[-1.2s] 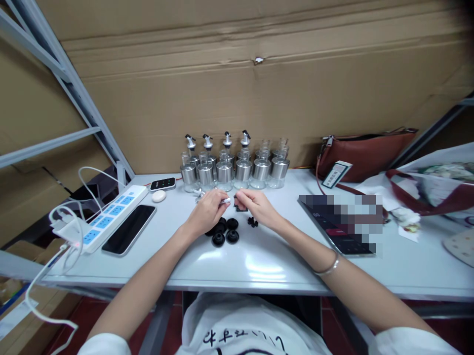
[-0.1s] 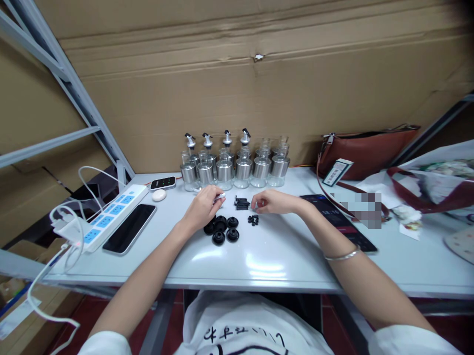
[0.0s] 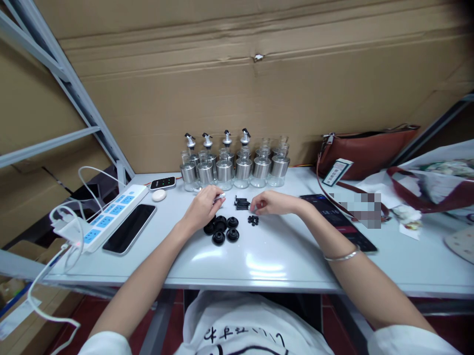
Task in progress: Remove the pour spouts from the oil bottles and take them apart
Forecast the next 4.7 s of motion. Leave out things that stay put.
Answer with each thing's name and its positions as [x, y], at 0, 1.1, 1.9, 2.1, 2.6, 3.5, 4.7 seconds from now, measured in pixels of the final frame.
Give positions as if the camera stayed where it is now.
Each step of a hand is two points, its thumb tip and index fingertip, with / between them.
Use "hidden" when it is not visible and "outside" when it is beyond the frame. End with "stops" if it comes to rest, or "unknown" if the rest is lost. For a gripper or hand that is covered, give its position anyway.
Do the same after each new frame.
small black spout cap: [250, 208] [254, 215] [248, 217] [247, 217] [251, 218] stops
right hand: [257, 214]/[252, 214] [252, 213]/[255, 218] [245, 217]/[248, 220] [243, 216]/[245, 219] [259, 232]/[247, 219] [254, 230]/[247, 223] [247, 214]/[247, 216]

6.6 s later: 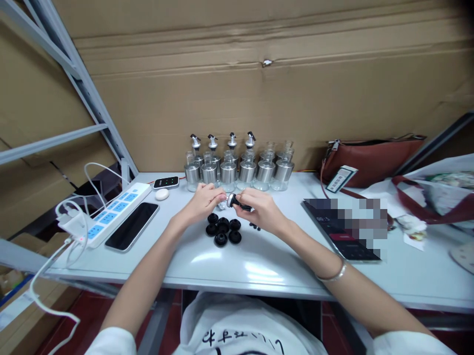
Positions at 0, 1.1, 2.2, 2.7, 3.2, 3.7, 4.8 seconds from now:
right hand: [236, 205]/[241, 212] [235, 195]/[239, 203] [231, 205]/[241, 206] [234, 199]/[234, 193] [232, 204]/[237, 199] [233, 206]/[234, 194] [235, 204]/[234, 193]

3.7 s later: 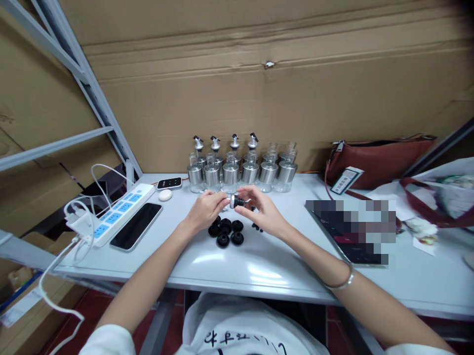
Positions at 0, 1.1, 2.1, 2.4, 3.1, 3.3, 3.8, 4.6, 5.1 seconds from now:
silver pour spout: [231, 201] [233, 201] [230, 201] [211, 192] [212, 195] hidden hidden hidden hidden
black round spout stopper: [238, 201] [239, 202] [239, 203] [250, 195] [239, 207] [239, 205] [238, 209] [231, 216] [231, 217]
left hand: [229, 199]/[226, 205] [231, 203]/[229, 202] [226, 196]/[219, 208] [211, 186]/[210, 192] [213, 192]/[214, 192] [215, 194]/[215, 193] [215, 193]/[216, 194] [216, 194]/[217, 196] [215, 190]/[207, 203]
right hand: [235, 207]/[236, 194] [238, 205]/[236, 194] [242, 209]/[238, 202] [250, 202]/[244, 192] [233, 209]/[236, 209] [234, 206]/[236, 207] [242, 205]/[237, 207] [238, 212]/[230, 214] [256, 152]/[260, 151]

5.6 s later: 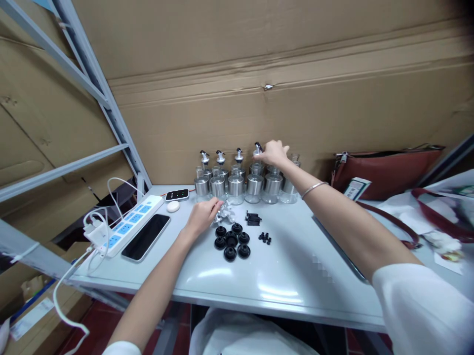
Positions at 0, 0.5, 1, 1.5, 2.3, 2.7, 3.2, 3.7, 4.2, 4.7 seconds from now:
glass oil bottle with steel sleeve: [258, 172] [284, 167] [260, 183] [257, 181] [266, 222] [258, 181] stops
silver pour spout: [258, 151] [317, 121] [264, 158] [259, 156] [247, 218] [246, 217] [244, 218] [229, 210] [232, 213] [237, 216]
black spout lever: hidden [326, 108] [265, 150] [262, 150] [249, 207] [250, 207] [252, 217] [262, 209] [254, 214] [253, 214]
small black spout cap: hidden hidden hidden hidden hidden hidden hidden [232, 205] [239, 211] [242, 215]
left hand: [220, 203]/[217, 212] [221, 201]/[222, 200] [222, 203]/[223, 204] [224, 204]/[225, 205] [254, 233]/[244, 219] [245, 232]/[245, 225] [254, 232]/[242, 231] [231, 210]/[231, 210] [236, 213]/[236, 213] [241, 217]/[241, 217]
right hand: [251, 155]/[260, 156] [306, 126]/[304, 125] [261, 158]/[258, 161] [254, 160]/[257, 157] [237, 228]/[259, 228] [250, 229]/[246, 206] [240, 224]/[244, 216] [258, 199]/[257, 209] [255, 213]/[255, 215] [243, 215]/[243, 218]

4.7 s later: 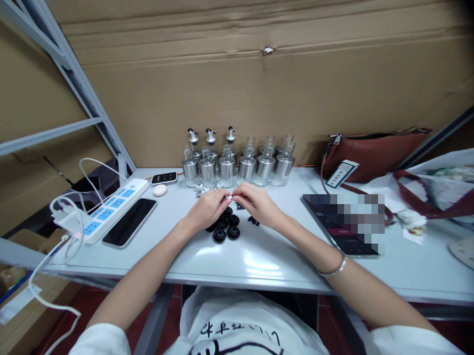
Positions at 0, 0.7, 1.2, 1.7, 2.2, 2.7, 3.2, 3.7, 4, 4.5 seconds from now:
silver pour spout: [227, 198] [219, 192] [221, 195] [222, 196] [231, 197] [226, 199] [229, 197] [230, 200] [229, 199] [218, 196]
small black spout cap: [233, 197] [246, 191] [251, 205] [251, 210] hidden hidden hidden hidden hidden hidden
left hand: [231, 200]/[231, 200] [224, 193]/[222, 191] [226, 195]/[225, 193] [228, 197]/[227, 194] [230, 200]/[231, 196] [225, 192]/[219, 202] [226, 195]/[222, 200] [230, 203]/[223, 200] [228, 195]/[220, 203] [219, 185]/[212, 199]
right hand: [233, 198]/[233, 200] [245, 191]/[248, 197] [252, 209]/[254, 216] [250, 208]/[252, 216] [236, 191]/[236, 198] [229, 198]/[238, 201] [236, 200]/[237, 194] [234, 202]/[242, 203] [232, 202]/[242, 201] [234, 203]/[225, 202]

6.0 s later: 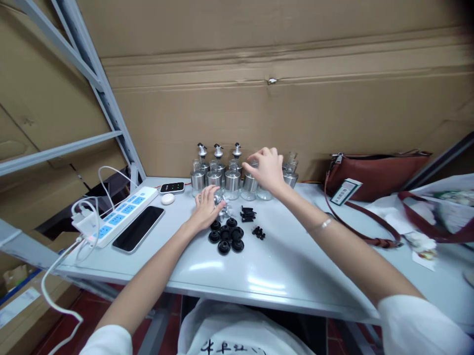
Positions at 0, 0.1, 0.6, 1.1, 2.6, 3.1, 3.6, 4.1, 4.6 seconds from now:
glass oil bottle with steel sleeve: [236, 168] [236, 168] [238, 165] [264, 151] [267, 214] [262, 188] [236, 177] stops
silver pour spout: [236, 151] [236, 151] [239, 143] [268, 110] [245, 212] [220, 201] [220, 194] [223, 195] [224, 199]
left hand: [223, 201]/[219, 188] [224, 202]/[222, 189] [225, 202]/[224, 192] [225, 200]/[223, 186] [239, 214]/[238, 211] [220, 199]/[215, 207] [220, 195]/[217, 198] [223, 196]/[219, 197] [224, 198]/[221, 198]
right hand: [244, 163]/[248, 164] [240, 153]/[249, 155] [236, 149]/[243, 150] [258, 129]/[263, 122] [250, 221]/[249, 198] [274, 172]/[270, 165] [236, 158]/[234, 157] [231, 161]/[226, 160] [227, 163]/[225, 155]

